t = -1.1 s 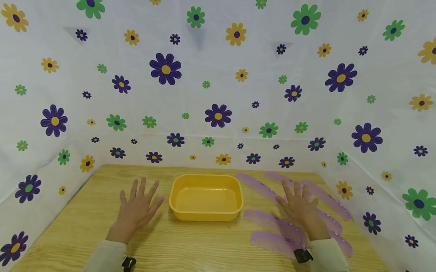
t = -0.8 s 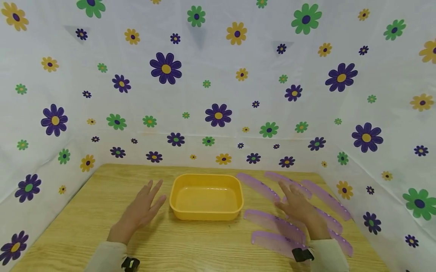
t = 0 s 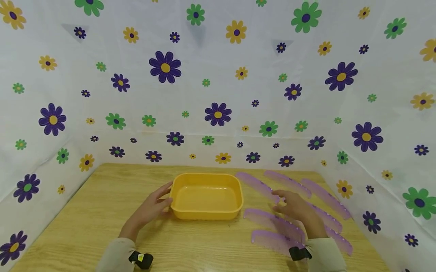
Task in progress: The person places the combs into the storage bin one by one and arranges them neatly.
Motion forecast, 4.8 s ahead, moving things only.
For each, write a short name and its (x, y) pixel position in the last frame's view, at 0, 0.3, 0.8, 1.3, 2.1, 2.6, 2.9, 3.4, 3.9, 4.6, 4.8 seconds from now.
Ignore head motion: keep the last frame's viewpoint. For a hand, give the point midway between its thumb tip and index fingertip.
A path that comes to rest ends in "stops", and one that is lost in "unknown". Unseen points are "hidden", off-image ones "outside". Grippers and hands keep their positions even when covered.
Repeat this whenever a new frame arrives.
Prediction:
translucent purple comb: (274, 220) (274, 220) (274, 220) (274, 220) (274, 220) (274, 219) (274, 220) (275, 218) (276, 217) (279, 212) (280, 209)
right hand: (271, 199) (271, 201) (271, 208) (267, 211) (270, 215) (270, 215) (270, 215) (273, 212) (273, 209) (275, 202) (275, 199)

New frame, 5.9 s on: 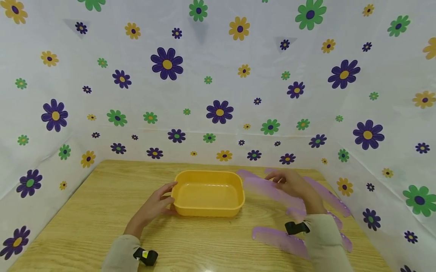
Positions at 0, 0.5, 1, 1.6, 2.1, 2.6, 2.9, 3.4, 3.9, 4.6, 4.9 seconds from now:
translucent purple comb: (275, 192) (265, 188) (254, 186) (242, 188) (230, 190) (221, 192) (216, 192) (210, 193) (211, 195) (211, 199) (211, 201)
right hand: (269, 181) (260, 178) (252, 176) (242, 178) (230, 181) (223, 182) (218, 182) (211, 184) (212, 187) (212, 192) (214, 193)

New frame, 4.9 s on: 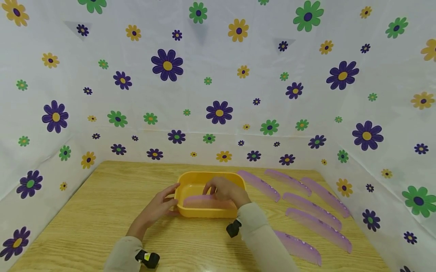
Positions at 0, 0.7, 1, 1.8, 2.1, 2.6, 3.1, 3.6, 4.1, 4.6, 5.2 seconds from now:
right hand: (213, 193) (212, 195) (212, 195) (213, 194) (216, 194) (229, 191) (242, 195) (255, 208) (266, 217) (272, 218) (273, 223)

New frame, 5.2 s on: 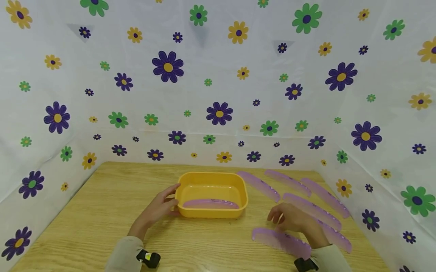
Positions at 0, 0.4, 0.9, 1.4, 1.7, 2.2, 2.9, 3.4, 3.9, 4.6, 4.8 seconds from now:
translucent purple comb: (284, 240) (284, 240) (284, 241) (282, 243) (281, 244) (279, 236) (277, 228) (275, 221) (277, 214) (260, 199) (253, 194)
right hand: (273, 223) (271, 227) (269, 230) (269, 231) (268, 236) (265, 226) (260, 216) (259, 210) (262, 201) (246, 188) (240, 184)

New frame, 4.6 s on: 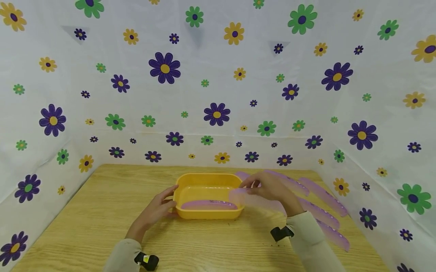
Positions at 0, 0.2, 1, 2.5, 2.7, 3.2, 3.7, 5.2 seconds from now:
translucent purple comb: (258, 199) (250, 195) (232, 188) (217, 187) (216, 188) (213, 186) (210, 188) (210, 192)
right hand: (244, 188) (238, 184) (220, 178) (206, 179) (206, 178) (204, 178) (202, 180) (199, 184)

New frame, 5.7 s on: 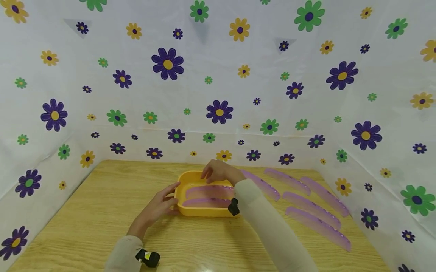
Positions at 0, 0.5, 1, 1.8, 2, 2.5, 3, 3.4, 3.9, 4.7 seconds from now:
right hand: (206, 179) (214, 182) (225, 183) (250, 186) (256, 188) (274, 194) (287, 199) (299, 203) (307, 207) (313, 212)

